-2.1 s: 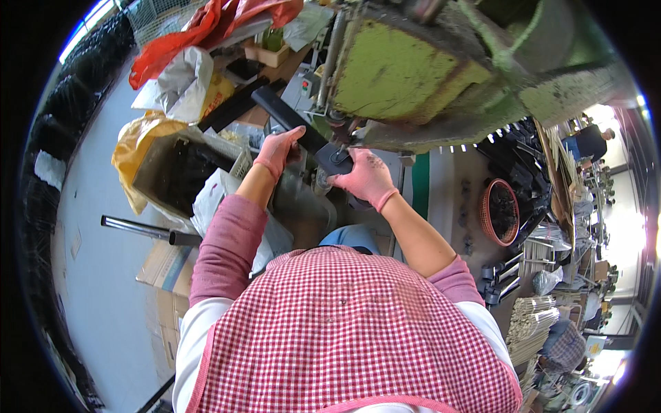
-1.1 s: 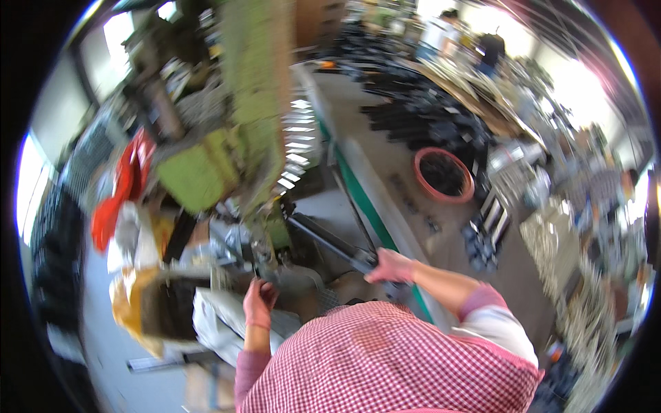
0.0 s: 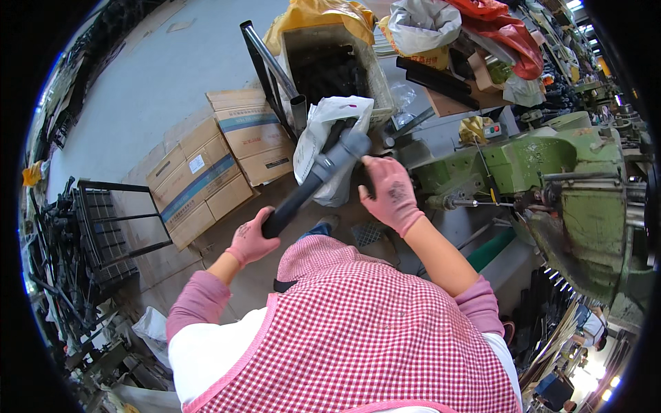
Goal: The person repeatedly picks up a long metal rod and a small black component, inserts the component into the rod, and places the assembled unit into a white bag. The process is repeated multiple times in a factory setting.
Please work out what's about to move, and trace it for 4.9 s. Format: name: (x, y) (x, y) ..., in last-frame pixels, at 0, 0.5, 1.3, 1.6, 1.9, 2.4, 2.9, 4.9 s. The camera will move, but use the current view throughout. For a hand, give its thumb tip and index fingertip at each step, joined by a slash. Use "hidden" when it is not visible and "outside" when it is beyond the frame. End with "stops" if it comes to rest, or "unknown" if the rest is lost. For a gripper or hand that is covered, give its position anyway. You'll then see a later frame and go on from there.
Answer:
black metal rod with grey fitting: (312, 183) (332, 141) hidden hidden hidden hidden hidden hidden
black metal rod with grey fitting: hidden hidden (433, 401) (429, 399) (482, 336) (494, 304) (494, 288) (498, 268)
left hand: (277, 238)/(273, 210) (324, 174)/(316, 162) (360, 201)/(356, 199) (440, 271)/(438, 271) (507, 331)/(496, 334) (511, 300)/(506, 303) (509, 282)/(501, 285) (509, 266)/(506, 258)
right hand: (363, 190)/(365, 162) (408, 280)/(415, 272) (434, 388)/(427, 399) (432, 386)/(429, 382) (459, 349)/(464, 338) (448, 332)/(443, 334) (440, 338)/(438, 344) (475, 294)/(483, 293)

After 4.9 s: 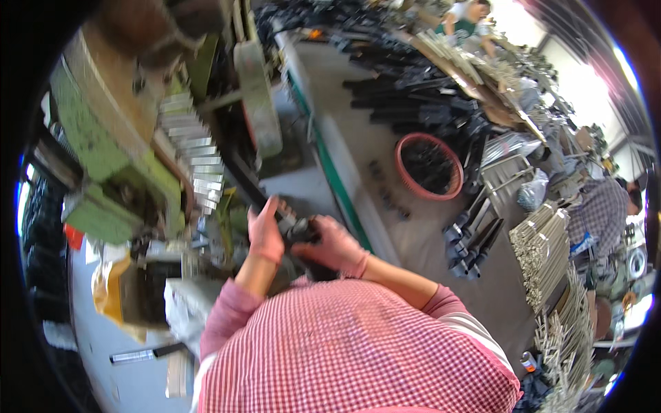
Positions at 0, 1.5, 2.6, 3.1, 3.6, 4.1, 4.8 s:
black metal rod with grey fitting: (277, 214) (190, 245) (182, 225) (182, 236) (181, 232) (179, 227) (269, 282)
white plastic bag: (191, 310) (191, 310) (191, 310) (191, 310) (191, 310) (191, 310) (214, 317)
left hand: (277, 196)/(271, 197) (178, 249)/(184, 242) (201, 244)/(202, 232) (177, 231)/(185, 242) (181, 228)/(185, 237) (170, 225)/(180, 227) (233, 349)/(238, 363)
right hand: (300, 249)/(311, 226) (190, 235)/(192, 244) (194, 228)/(201, 231) (210, 255)/(216, 229) (211, 257)/(218, 233) (200, 254)/(201, 226) (299, 286)/(302, 269)

